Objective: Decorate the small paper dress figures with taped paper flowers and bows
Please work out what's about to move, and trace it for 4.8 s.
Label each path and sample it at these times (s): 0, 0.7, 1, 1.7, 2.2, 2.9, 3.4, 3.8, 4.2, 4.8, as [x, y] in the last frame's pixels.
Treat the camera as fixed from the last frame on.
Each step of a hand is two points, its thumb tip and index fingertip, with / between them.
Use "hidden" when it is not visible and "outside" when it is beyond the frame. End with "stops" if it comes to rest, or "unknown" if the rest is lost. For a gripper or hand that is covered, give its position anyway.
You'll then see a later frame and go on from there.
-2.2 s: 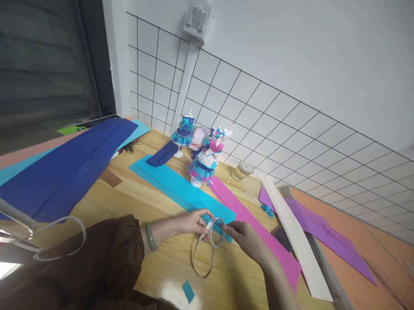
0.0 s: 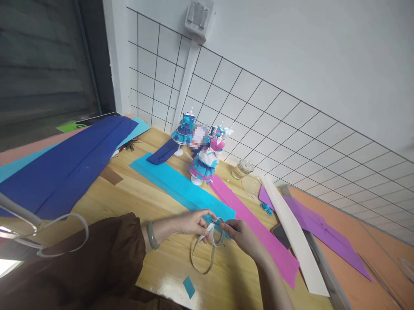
roll of white double-sided tape: [217, 233] [215, 230] [215, 230] [212, 224] stops
small black thread snips: [218, 223] [215, 227] [215, 226] [252, 251] stops
left hand: [214, 235]/[217, 223] [214, 236]/[214, 206] [213, 235]/[212, 205] [205, 222]/[208, 197] [210, 220]/[215, 199] [208, 217]/[216, 202] [206, 181]/[205, 178] [208, 153]/[201, 141] [215, 152]/[206, 131] [214, 149]/[212, 126]
right hand: [220, 222]/[228, 235] [220, 232]/[217, 238] [220, 226]/[215, 231] [251, 254]/[251, 257] [238, 231]/[234, 229] [217, 202]/[214, 206] [217, 200]/[213, 203] [226, 175]/[219, 177] [224, 164]/[223, 164] [218, 154]/[216, 153]

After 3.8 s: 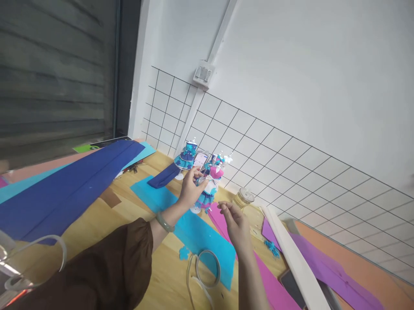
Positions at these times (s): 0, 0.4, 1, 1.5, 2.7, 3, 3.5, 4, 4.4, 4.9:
left hand: [207, 180]/[201, 168] [214, 179]/[207, 159] [214, 176]/[212, 155] [214, 176]/[214, 155] [215, 176]/[213, 155] [216, 176]/[214, 155] [215, 175]/[214, 155] [216, 176]/[216, 155] [215, 175]/[217, 156] [215, 175]/[219, 160]
right hand: [224, 205]/[218, 207] [222, 192]/[222, 192] [217, 182]/[215, 181] [218, 178]/[216, 178] [218, 176]/[219, 179] [218, 176]/[219, 179] [225, 181]/[222, 183] [195, 221]/[192, 224] [191, 223]/[188, 227] [219, 184]/[218, 185]

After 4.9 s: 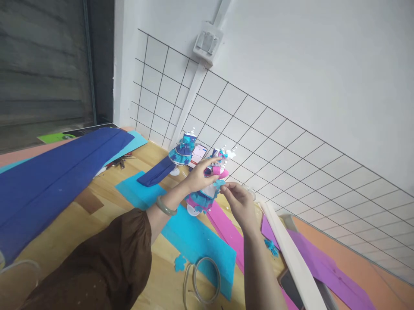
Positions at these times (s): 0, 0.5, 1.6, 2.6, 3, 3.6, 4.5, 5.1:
pink, white and teal paper dress figure: [206, 192] [205, 192] [204, 192] [204, 191] [204, 190] [222, 194] [250, 193] [248, 190]
small teal paper bow: [220, 184] [220, 179] [218, 179] [221, 178] [230, 178] [246, 178] [283, 187] [281, 185]
left hand: [218, 176]/[224, 158] [215, 176]/[224, 164] [212, 176]/[224, 165] [213, 177]/[224, 165] [215, 177]/[222, 159] [207, 156]/[211, 152] [220, 175]/[217, 169] [223, 177]/[223, 182]
right hand: [223, 188]/[222, 188] [221, 178]/[221, 181] [221, 176]/[223, 180] [237, 168]/[234, 171] [222, 160]/[222, 167] [248, 164]/[246, 166] [291, 176]/[290, 175] [288, 174]/[287, 174]

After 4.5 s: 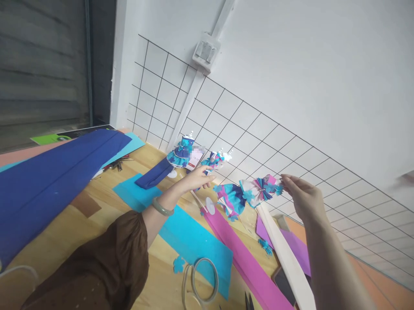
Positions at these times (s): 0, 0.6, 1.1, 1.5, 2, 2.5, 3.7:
pink, white and teal paper dress figure: [246, 194] [244, 191] [236, 191] [245, 189] [234, 182] [228, 182] [229, 182]
small teal paper bow: [276, 189] [274, 186] [264, 187] [274, 184] [255, 172] [244, 171] [243, 173]
left hand: [218, 177]/[215, 172] [220, 179]/[220, 184] [217, 174]/[216, 182] [213, 169]/[211, 174] [195, 153]/[191, 153] [192, 149]/[191, 163] [195, 152]/[193, 163]
right hand: [283, 178]/[282, 177] [280, 176]/[280, 176] [272, 176]/[271, 176] [279, 172]/[279, 172] [259, 164]/[256, 164] [247, 162]/[244, 161] [247, 161]/[244, 158]

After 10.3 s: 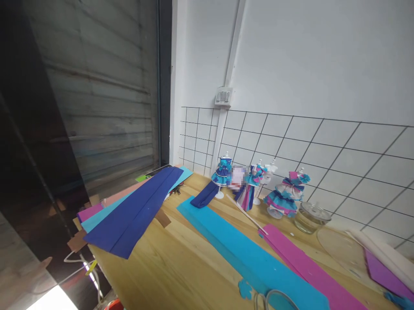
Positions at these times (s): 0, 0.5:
roll of white double-sided tape: [282, 302] outside

